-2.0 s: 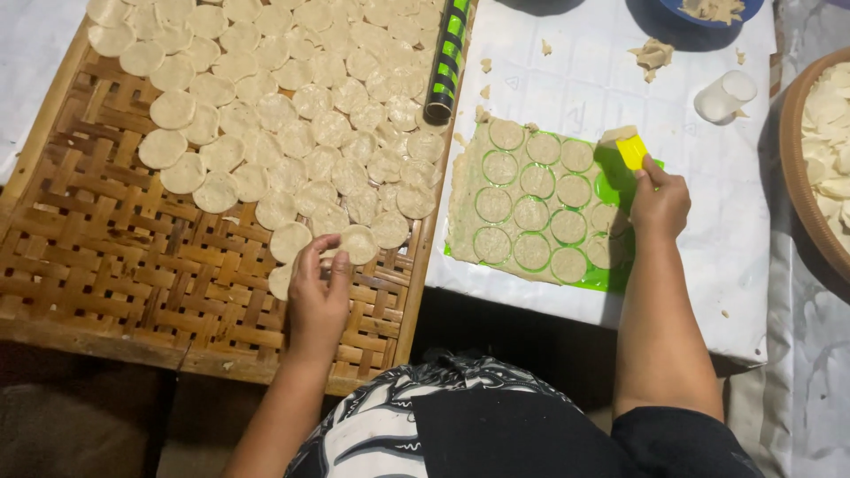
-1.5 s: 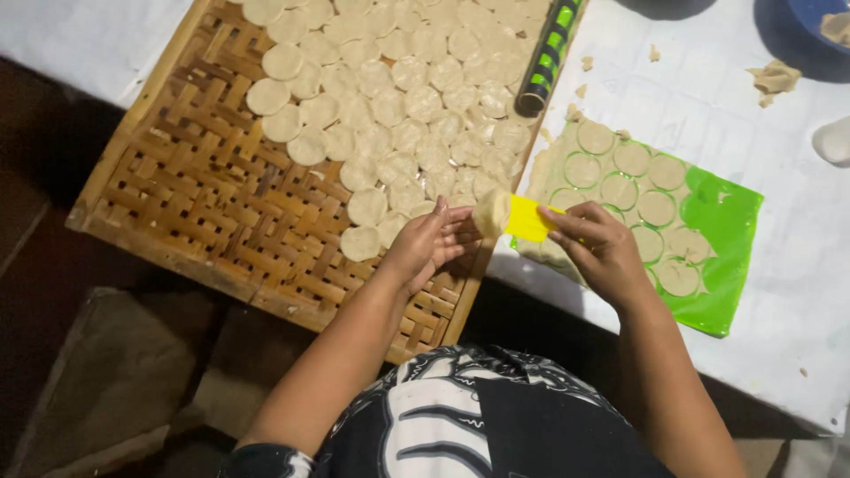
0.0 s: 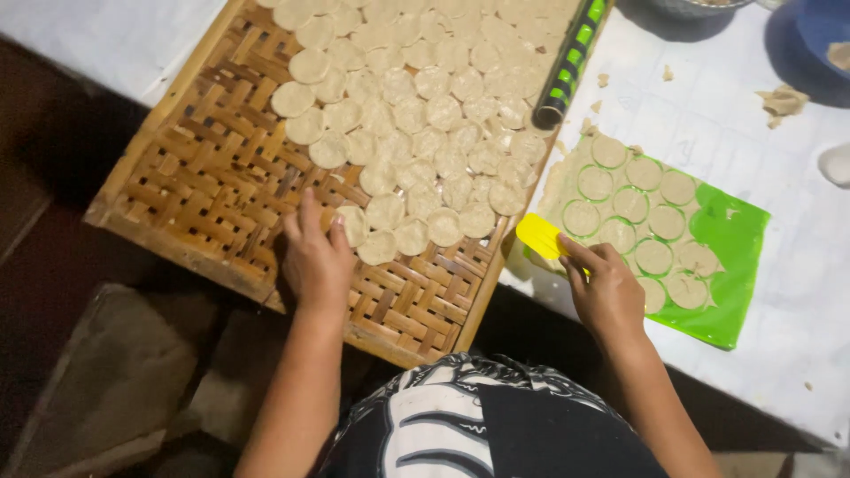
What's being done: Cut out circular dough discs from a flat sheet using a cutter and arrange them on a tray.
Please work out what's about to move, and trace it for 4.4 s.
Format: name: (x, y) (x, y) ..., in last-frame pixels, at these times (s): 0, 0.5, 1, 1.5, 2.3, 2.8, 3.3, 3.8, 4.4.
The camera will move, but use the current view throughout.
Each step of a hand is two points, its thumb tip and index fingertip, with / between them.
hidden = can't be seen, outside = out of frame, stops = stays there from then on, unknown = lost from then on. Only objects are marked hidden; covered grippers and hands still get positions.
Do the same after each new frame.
yellow spatula: (543, 238) (756, 264) (762, 304) (762, 276) (786, 284) (819, 292) (747, 280) (659, 236) (512, 229)
dough disc: (695, 258) (695, 258) (695, 258) (695, 258) (695, 258) (695, 258) (695, 258) (620, 221) (445, 219)
left hand: (344, 221)/(313, 189) (419, 231)/(399, 191) (470, 246)/(464, 211) (479, 251)/(478, 213) (481, 249)/(480, 215) (477, 249)/(478, 215) (478, 251)/(478, 216) (506, 241)/(523, 234) (447, 220)/(444, 214)
right hand: (563, 260)/(562, 240) (765, 291)/(780, 276) (775, 328)/(797, 316) (770, 301)/(794, 290) (793, 316)/(818, 294) (831, 321)/outside (762, 299)/(776, 289) (672, 261)/(678, 232) (537, 248)/(538, 217)

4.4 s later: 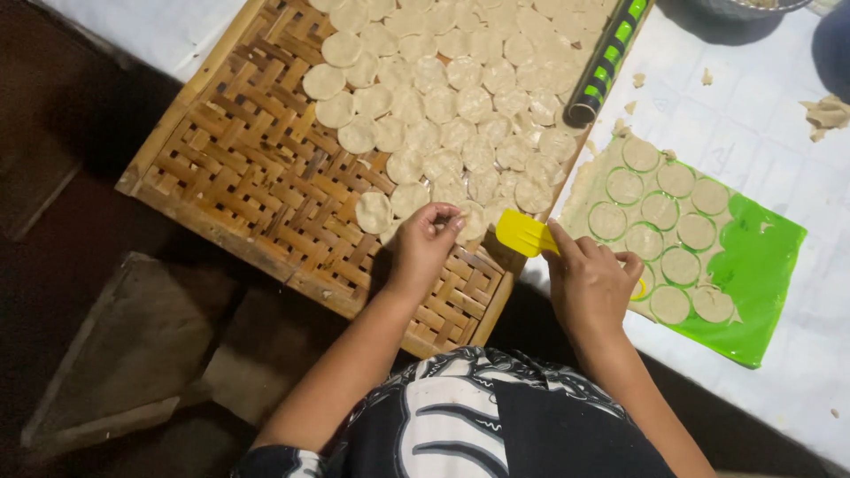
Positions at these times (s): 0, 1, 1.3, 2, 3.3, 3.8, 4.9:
yellow spatula: (526, 235) (613, 267) (768, 329) (722, 281) (736, 264) (758, 287) (733, 281)
dough disc: (460, 220) (366, 182) stops
dough scrap: hidden hidden hidden hidden hidden (741, 272) (741, 178)
left hand: (461, 222)/(460, 215) (367, 183)/(350, 156) (422, 207)/(415, 176) (521, 267)/(528, 242) (519, 271)/(525, 246) (520, 271)/(523, 247) (527, 275)/(534, 250)
right hand: (549, 256)/(553, 225) (626, 291)/(645, 267) (774, 356)/(804, 345) (752, 307)/(753, 284) (756, 286)/(768, 271) (779, 310)/(787, 291) (748, 310)/(758, 291)

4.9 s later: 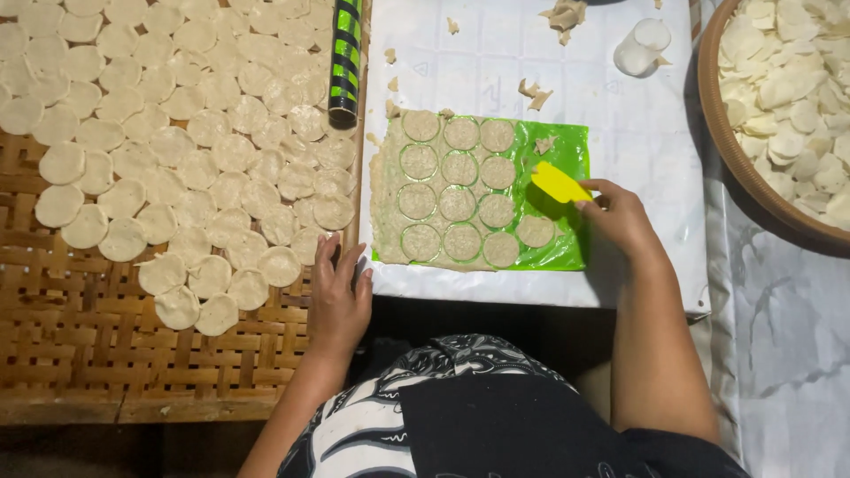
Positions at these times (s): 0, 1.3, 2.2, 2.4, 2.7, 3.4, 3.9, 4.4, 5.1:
yellow spatula: (560, 185) (597, 213) (547, 226) (477, 237) (404, 254) (354, 268) (369, 270) (477, 229) (538, 191)
dough disc: (535, 231) (535, 231) (521, 211) (439, 229) (360, 254) (161, 253) (123, 264) (135, 266) (135, 266)
left hand: (367, 272)/(361, 246) (370, 277)/(366, 253) (369, 261)/(365, 238) (371, 255)/(392, 250) (348, 257)/(364, 256) (174, 258)/(141, 236) (94, 276)/(50, 259) (146, 273)/(74, 255) (278, 281)/(248, 247)
right hand: (580, 205)/(583, 184) (612, 229)/(624, 209) (565, 244)/(573, 220) (496, 253)/(497, 225) (426, 268)/(421, 236) (380, 280)/(376, 251) (391, 283)/(391, 253) (495, 249)/(506, 226) (555, 207)/(564, 198)

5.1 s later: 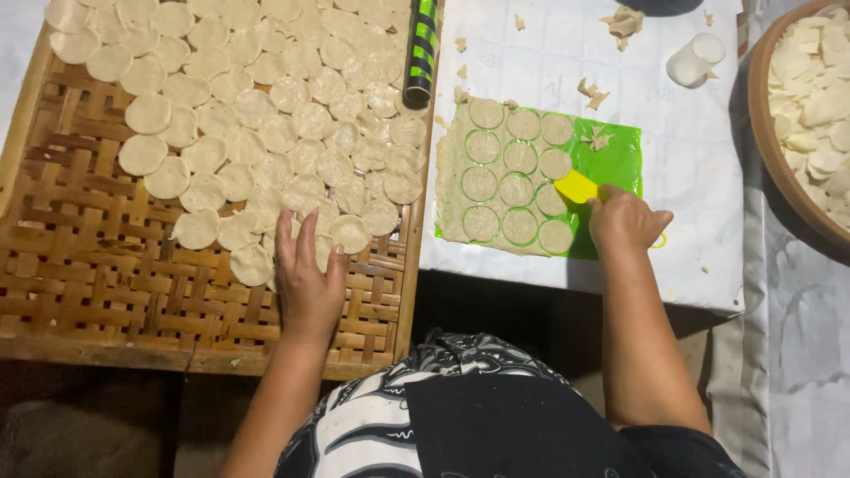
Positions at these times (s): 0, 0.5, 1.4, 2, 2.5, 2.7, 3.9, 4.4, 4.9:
yellow spatula: (578, 187) (589, 161) (404, 241) (423, 244) (500, 227) (593, 224) (471, 229) (411, 250) (434, 246)
dough disc: (554, 163) (583, 136) (284, 238) (147, 218) (151, 205) stops
dough disc: (551, 199) (551, 199) (551, 199) (551, 199) (551, 199) (551, 199) (434, 223) (360, 243) (212, 253)
left hand: (337, 247)/(313, 212) (358, 248)/(340, 215) (298, 234)/(296, 225) (130, 218)/(124, 214) (198, 208)/(142, 189) (307, 226)/(278, 197) (395, 231)/(419, 238) (361, 237)/(359, 231) (195, 252)/(192, 243)
right hand: (594, 204)/(603, 195) (596, 181)/(604, 170) (426, 254)/(428, 226) (443, 258)/(449, 232) (517, 245)/(529, 224) (603, 242)/(619, 231) (491, 247)/(491, 217) (431, 263)/(434, 237) (451, 257)/(458, 233)

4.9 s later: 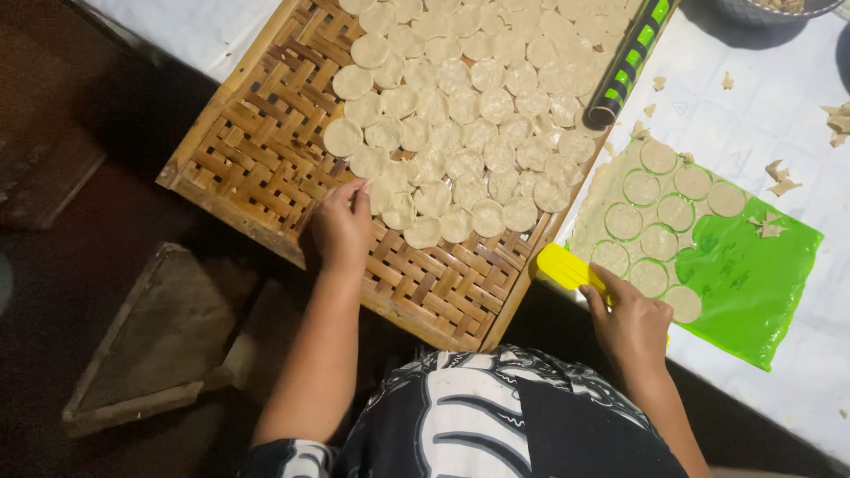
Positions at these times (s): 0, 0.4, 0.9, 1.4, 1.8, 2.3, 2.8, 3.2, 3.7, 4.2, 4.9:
yellow spatula: (567, 270) (585, 268) (750, 314) (723, 334) (709, 309) (576, 277) (555, 267) (559, 273) (573, 272) (727, 270) (728, 268)
dough disc: (683, 304) (683, 304) (683, 304) (683, 304) (690, 284) (539, 264) (407, 168) (337, 117) (330, 111) stops
left hand: (367, 188)/(365, 180) (357, 186)/(354, 175) (464, 208)/(460, 179) (515, 232)/(518, 205) (527, 240)/(534, 213) (526, 253)/(537, 256) (406, 178)/(403, 168) (328, 113)/(326, 108) (311, 108)/(278, 75) (465, 219)/(461, 185) (535, 305)/(553, 268)
right hand: (583, 288)/(597, 268) (601, 289)/(615, 270) (764, 340)/(786, 334) (740, 356)/(758, 348) (722, 333)/(739, 318) (596, 294)/(599, 264) (574, 286)/(586, 260) (576, 292)/(587, 268) (590, 292)/(604, 269) (738, 292)/(751, 289) (736, 292)/(756, 283)

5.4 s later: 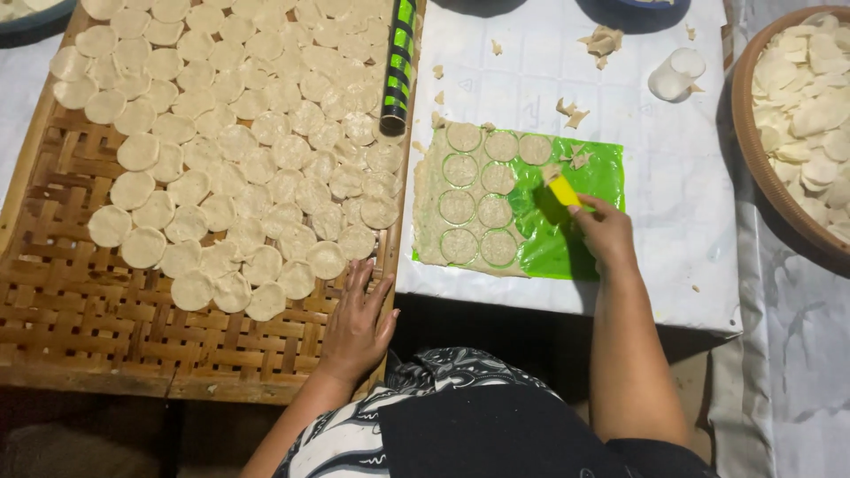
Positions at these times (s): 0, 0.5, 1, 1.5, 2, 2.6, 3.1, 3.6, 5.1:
yellow spatula: (564, 193) (569, 131) (580, 133) (554, 177) (559, 163) (413, 255) (383, 256) (393, 263) (527, 180)
dough disc: (534, 149) (534, 149) (534, 149) (534, 149) (543, 140) (383, 257) (277, 265) (176, 272) (159, 277)
left hand: (394, 310)/(390, 273) (396, 310)/(391, 274) (394, 310)/(389, 274) (394, 308)/(388, 275) (394, 307)/(388, 273) (357, 251)/(381, 250) (275, 262)/(270, 254) (164, 276)/(153, 269) (359, 282)/(351, 255)
right hand: (572, 209)/(577, 198) (580, 147)/(591, 132) (590, 144)/(608, 149) (583, 200)/(563, 187) (568, 188)/(569, 168) (453, 267)/(426, 258) (428, 268)/(402, 259) (434, 279)/(410, 266) (542, 211)/(541, 188)

